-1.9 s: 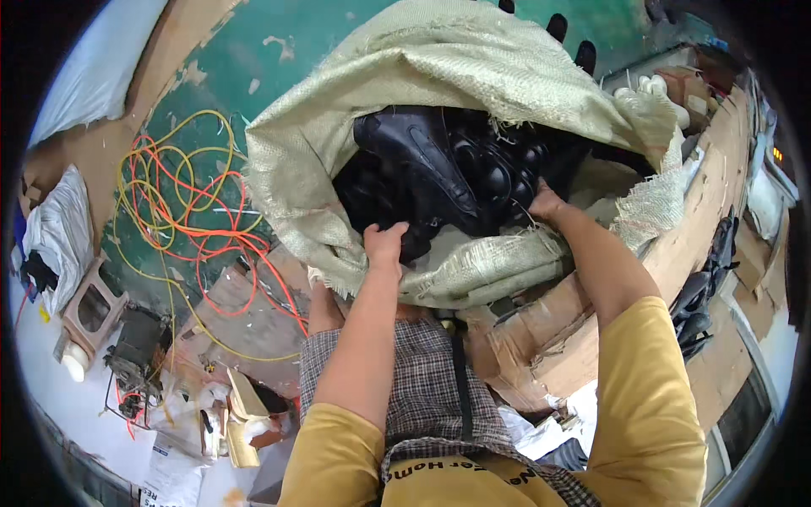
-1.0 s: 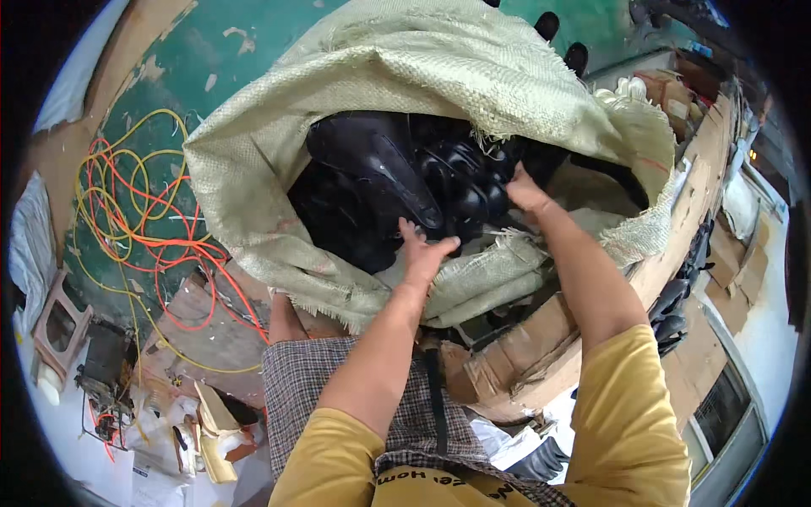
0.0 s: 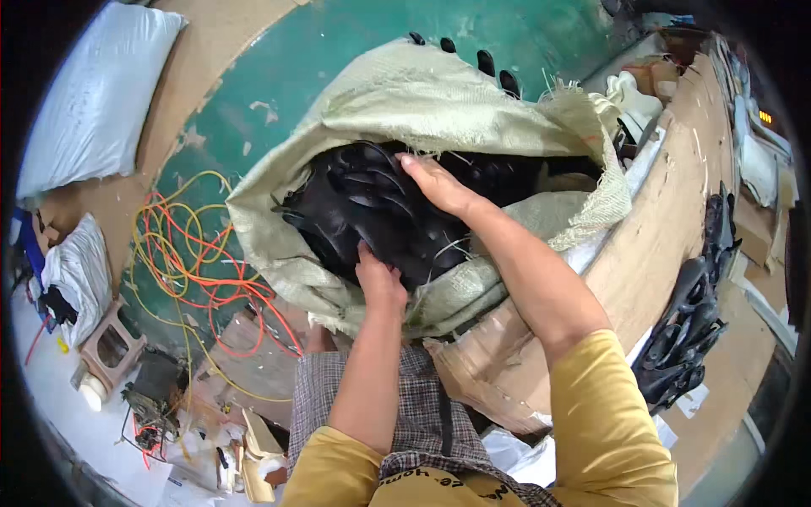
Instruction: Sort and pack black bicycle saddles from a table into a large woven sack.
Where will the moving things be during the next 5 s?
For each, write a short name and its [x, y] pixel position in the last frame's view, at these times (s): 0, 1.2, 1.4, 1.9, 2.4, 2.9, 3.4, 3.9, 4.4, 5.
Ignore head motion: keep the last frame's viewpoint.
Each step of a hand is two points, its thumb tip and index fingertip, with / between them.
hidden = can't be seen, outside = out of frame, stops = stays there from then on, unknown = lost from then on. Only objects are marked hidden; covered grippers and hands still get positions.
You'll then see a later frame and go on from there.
stack of black bicycle saddles: [374, 203] [712, 435] [611, 500] outside outside outside outside outside stops
right hand: [406, 160]/[399, 157] [679, 486]/[687, 466] outside outside outside outside outside outside outside outside

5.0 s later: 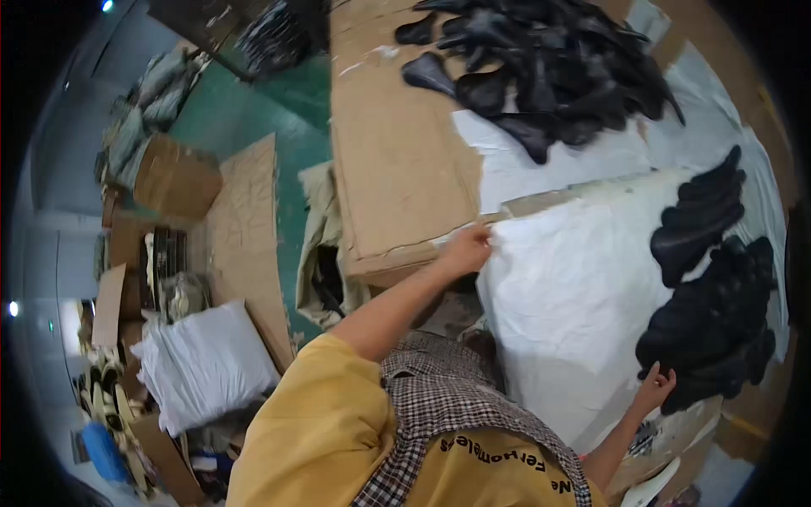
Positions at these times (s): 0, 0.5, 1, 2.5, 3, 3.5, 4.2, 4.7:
large pale green woven sack: [327, 253] [327, 253] [327, 253] [327, 253] [327, 253] [327, 253] [369, 263] [382, 261]
black bicycle saddle: hidden [317, 299] [331, 302] [441, 238] [668, 234] [647, 236] hidden hidden
left hand: [493, 251]/[489, 241] [302, 341]/[303, 340] [349, 303]/[345, 308] [410, 254]/[413, 251] [497, 264]/[500, 252] [338, 329]/[338, 327] [398, 315]/[400, 316] [395, 312]/[404, 329]
right hand: [657, 364]/[670, 367] [351, 295]/[350, 284] [404, 324]/[405, 323] [442, 310]/[437, 311] [670, 293]/[674, 288] [632, 207]/[629, 185] [379, 256]/[371, 248] [393, 259]/[381, 243]

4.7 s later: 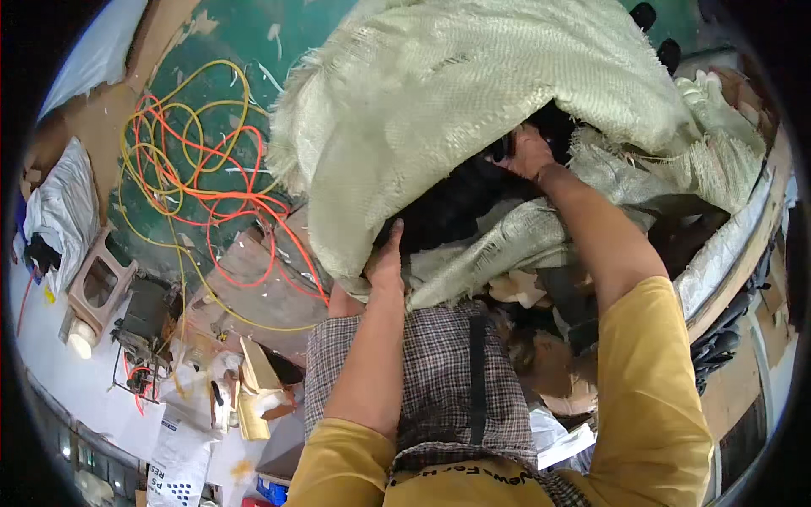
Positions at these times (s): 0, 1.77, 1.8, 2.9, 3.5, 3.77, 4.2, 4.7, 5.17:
large pale green woven sack: [482, 146] [396, 140] stops
large stack of black bicycle saddles: [450, 203] [314, 111] [314, 106] [350, 135] [382, 200] [390, 209] [377, 190] [386, 217] [551, 338]
black bicycle saddle: hidden hidden hidden hidden hidden hidden [310, 181] [310, 195] [729, 147]
left hand: [399, 223]/[370, 229] [239, 153]/[232, 152] [231, 137]/[223, 136] [315, 135]/[286, 138] [309, 140]/[279, 107] [351, 137]/[323, 101] [307, 124]/[290, 110] [304, 146]/[310, 138] [445, 392]/[440, 301]
right hand: [490, 161]/[505, 115] [361, 33]/[395, 17] [354, 28]/[394, 16] [390, 67]/[441, 37] [454, 139]/[470, 129] [477, 173]/[480, 170] [476, 180]/[441, 174] [452, 250]/[488, 200] outside/[620, 403]

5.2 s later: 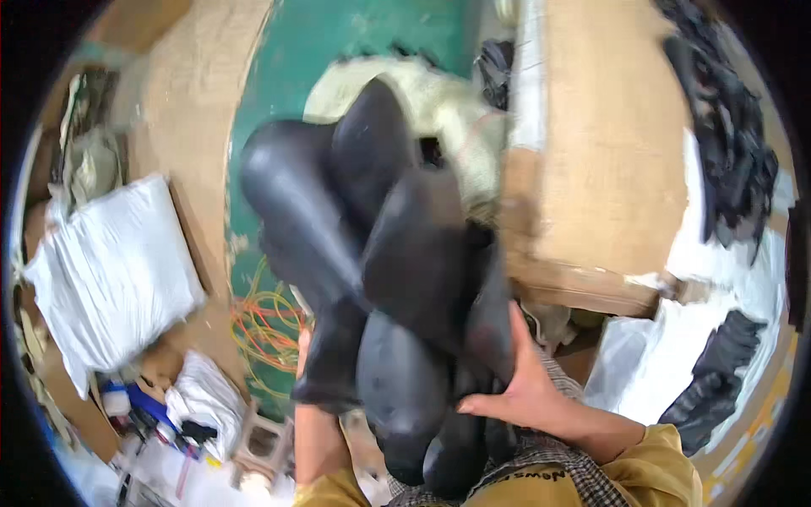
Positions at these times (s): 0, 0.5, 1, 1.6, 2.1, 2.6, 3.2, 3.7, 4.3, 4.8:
large stack of black bicycle saddles: [387, 285] [673, 308] [701, 408] [677, 385] [679, 403] [682, 395] [682, 395] [682, 395] [694, 383] [693, 386]
black bicycle saddle: hidden hidden [665, 480] [664, 447] [653, 453] [638, 487] [655, 459] [655, 459] [655, 459] hidden
black bicycle saddle: [298, 190] hidden [756, 418] [732, 385] [726, 386] [726, 386] [726, 386] [726, 386] [743, 375] [737, 372]
black bicycle saddle: hidden hidden hidden hidden hidden [636, 447] [636, 447] [636, 447] [650, 440] [649, 463]
left hand: [321, 320]/[339, 300] [550, 343]/[556, 327] [739, 402]/[726, 400] [744, 368]/[732, 353] [746, 365]/[737, 343] [734, 385]/[731, 354] [700, 397]/[712, 361] [717, 351]/[707, 316] [732, 361]/[723, 347] [722, 375]/[726, 361]
right hand: [461, 403]/[511, 290] outside/[693, 453] outside/[671, 505] [649, 441]/[651, 462] [644, 449]/[638, 460] [635, 477]/[628, 492] [577, 481]/[581, 481] [620, 448]/[636, 456] [635, 428]/[635, 437] [742, 404]/[740, 402]

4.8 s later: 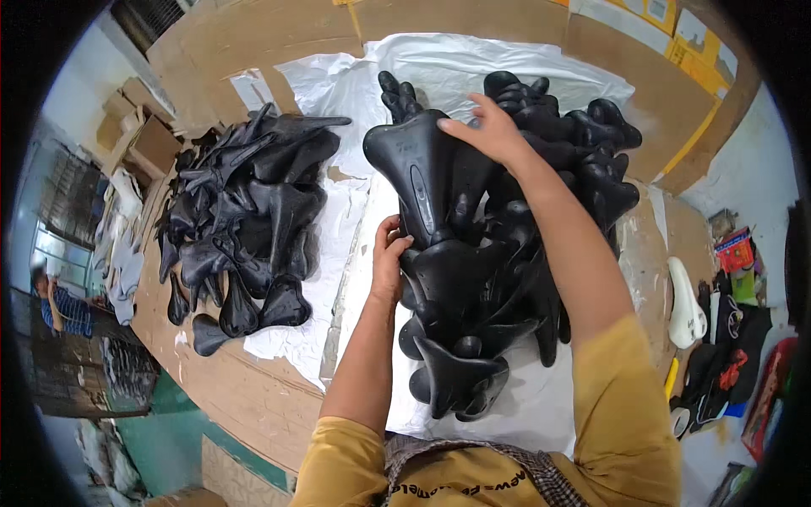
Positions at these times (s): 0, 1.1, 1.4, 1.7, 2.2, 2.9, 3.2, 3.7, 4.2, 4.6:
large stack of black bicycle saddles: [450, 260] [451, 283] [446, 283] [455, 275] stops
black bicycle saddle: [414, 165] [593, 279] [594, 275] [594, 275] [594, 275] hidden hidden hidden hidden hidden
black bicycle saddle: [484, 390] [484, 390] [484, 390] [484, 390] [482, 412] [364, 376] [366, 381] [535, 431] hidden hidden
left hand: [404, 239]/[398, 218] [446, 210]/[422, 183] [431, 206]/[404, 188] [343, 231]/[345, 221] [290, 453]/[294, 441] outside outside [340, 472]/[342, 468] outside [378, 496]/[377, 491]
right hand: [443, 135]/[465, 107] [615, 268]/[622, 243] [614, 264]/[629, 237] [571, 354]/[575, 318] [504, 408]/[509, 381] [441, 392]/[442, 369] [415, 408]/[415, 388] [601, 392]/[601, 372] [391, 499]/[380, 491] [358, 492]/[353, 488]

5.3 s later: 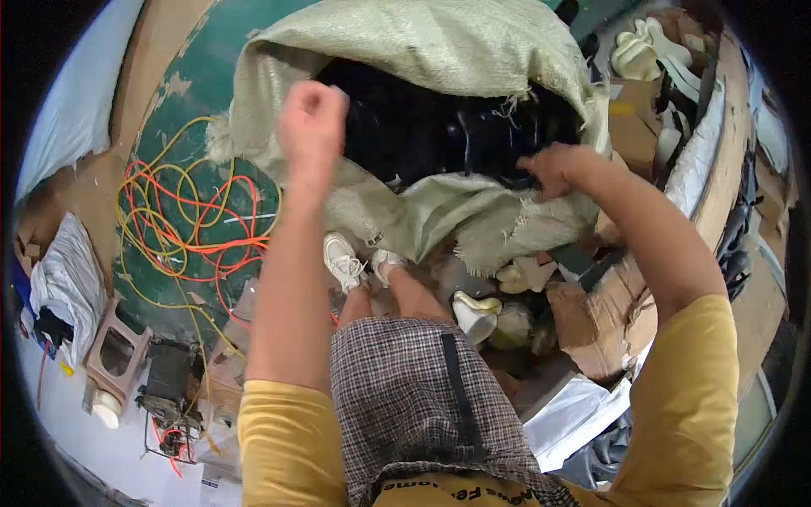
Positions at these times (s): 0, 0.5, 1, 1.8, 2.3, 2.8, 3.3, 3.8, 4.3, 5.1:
large pale green woven sack: [418, 133] [418, 146] [414, 194] [359, 210] [329, 190] [380, 164] [392, 165] [388, 174] stops
bunch of black bicycle saddles: hidden hidden hidden hidden hidden [443, 132] [443, 132] [439, 138] [462, 138] [431, 176]
left hand: [340, 99]/[325, 98] [396, 265]/[400, 233] [451, 242]/[458, 225] [430, 345]/[427, 332] [419, 296]/[412, 277] [336, 252]/[335, 246] [451, 196]/[416, 187] [446, 172]/[389, 158] [448, 148]/[399, 135] [410, 144]/[355, 138]
right hand: [545, 203]/[521, 162] [538, 193]/[527, 187] [690, 333]/[678, 347] [429, 335]/[380, 311] [438, 185]/[415, 165] [583, 91]/[571, 74] [528, 222]/[527, 220] [515, 130]/[526, 130] [501, 109]/[517, 114] [482, 155]/[485, 140]

